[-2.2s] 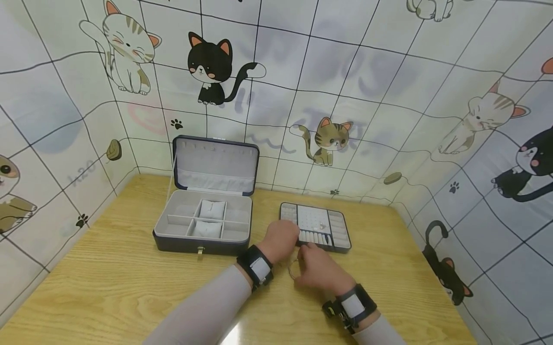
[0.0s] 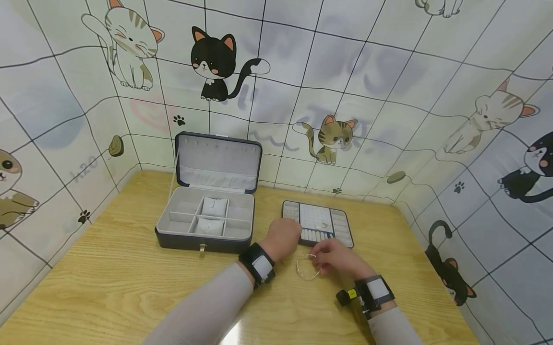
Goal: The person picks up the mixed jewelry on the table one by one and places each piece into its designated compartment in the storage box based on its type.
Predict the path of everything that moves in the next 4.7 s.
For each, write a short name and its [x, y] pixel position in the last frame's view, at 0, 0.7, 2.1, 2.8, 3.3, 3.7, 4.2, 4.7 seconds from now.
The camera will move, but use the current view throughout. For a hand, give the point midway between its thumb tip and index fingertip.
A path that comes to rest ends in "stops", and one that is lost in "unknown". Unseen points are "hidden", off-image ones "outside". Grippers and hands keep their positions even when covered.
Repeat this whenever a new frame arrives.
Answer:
silver bangle bracelet: [308, 267] [309, 260] [316, 244] [318, 237] [318, 237] [318, 237] stops
left hand: [296, 238] [298, 238] [319, 245] [320, 249] [316, 244] [317, 243] stops
right hand: [315, 260] [316, 252] [322, 238] [326, 234] [325, 232] [325, 233] [327, 232] [332, 227]

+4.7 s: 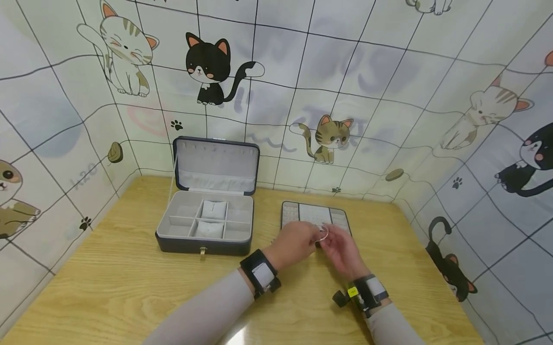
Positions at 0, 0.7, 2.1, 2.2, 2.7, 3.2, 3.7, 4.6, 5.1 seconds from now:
silver bangle bracelet: [321, 234] [313, 223] [262, 198] [262, 198] [247, 194] [242, 201] [240, 207] [241, 215] [241, 214]
left hand: [320, 241] [306, 223] [258, 196] [257, 197] [244, 195] [239, 197] [238, 203] stops
right hand: [331, 226] [329, 229] [276, 218] [272, 218] [259, 223] [254, 226] stops

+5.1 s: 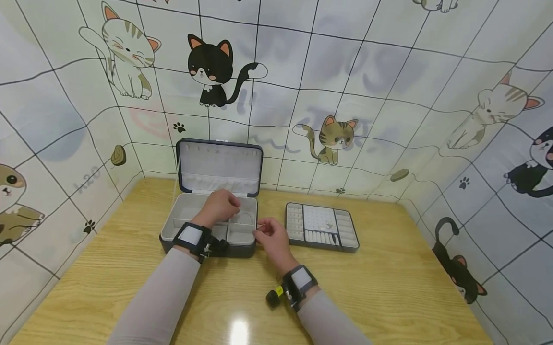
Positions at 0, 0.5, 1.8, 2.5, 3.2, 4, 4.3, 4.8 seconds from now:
thin chain necklace: [279, 263] [279, 263] [279, 263] [279, 263] [279, 261] [278, 259] [281, 255] [283, 240]
left hand: [242, 208] [245, 208] [260, 220] [260, 222] [263, 214] [264, 209] [269, 207] [282, 224]
right hand: [258, 227] [258, 227] [289, 220] [292, 261] [286, 265] [297, 247] [301, 236] [303, 223]

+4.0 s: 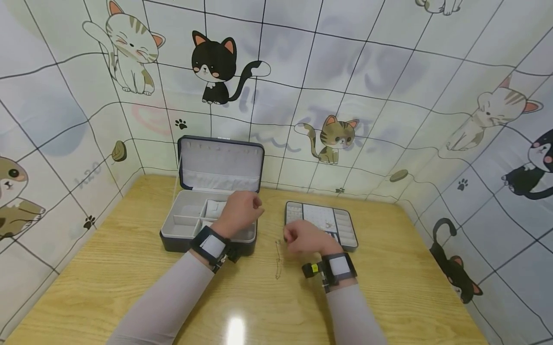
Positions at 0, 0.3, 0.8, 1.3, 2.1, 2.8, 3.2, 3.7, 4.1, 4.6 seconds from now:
thin chain necklace: [279, 257] [282, 252] [284, 238] [288, 227] [292, 225] [295, 227] stops
left hand: [265, 207] [270, 205] [283, 222] [285, 231] [292, 235] [299, 238] [300, 239] [294, 232] [292, 226] [298, 230]
right hand: [297, 246] [301, 234] [303, 221] [308, 210] [313, 206] stops

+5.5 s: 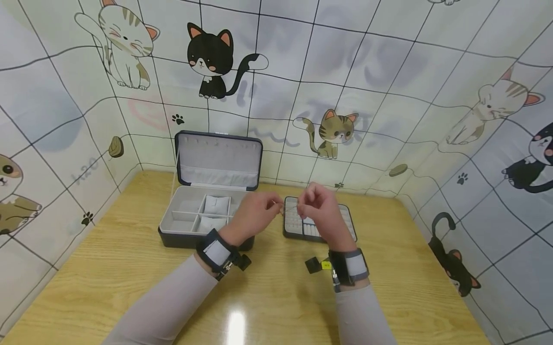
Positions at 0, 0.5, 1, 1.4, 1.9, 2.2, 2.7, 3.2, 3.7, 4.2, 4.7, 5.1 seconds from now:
thin chain necklace: [286, 213] [280, 210] [275, 211] [270, 214] [265, 212] [260, 208] [250, 199] [233, 190] [232, 189] [238, 192] [244, 188] [244, 175]
left hand: [285, 206] [277, 193] [276, 190] [276, 188] [273, 185] [266, 181] [254, 173] [238, 164] [233, 163] [241, 167] [249, 164] [249, 151]
right hand: [309, 206] [302, 215] [288, 221] [284, 222] [284, 236] [284, 237] [269, 218] [258, 195] [256, 185] [253, 190] stops

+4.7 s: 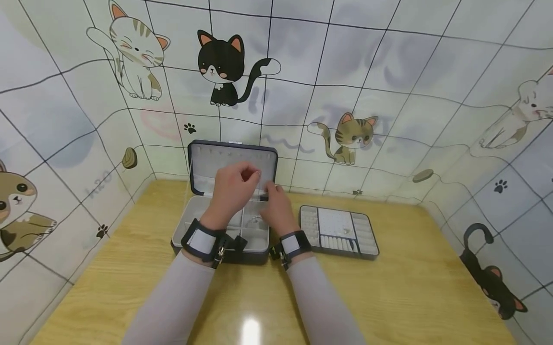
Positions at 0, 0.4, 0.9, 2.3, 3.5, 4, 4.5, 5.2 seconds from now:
thin chain necklace: [257, 198] [256, 185] [251, 171] [260, 169] [260, 172] [262, 173] [265, 174] hidden
left hand: [262, 173] [262, 159] [257, 137] [265, 145] [262, 151] [262, 152] [265, 156] [264, 166]

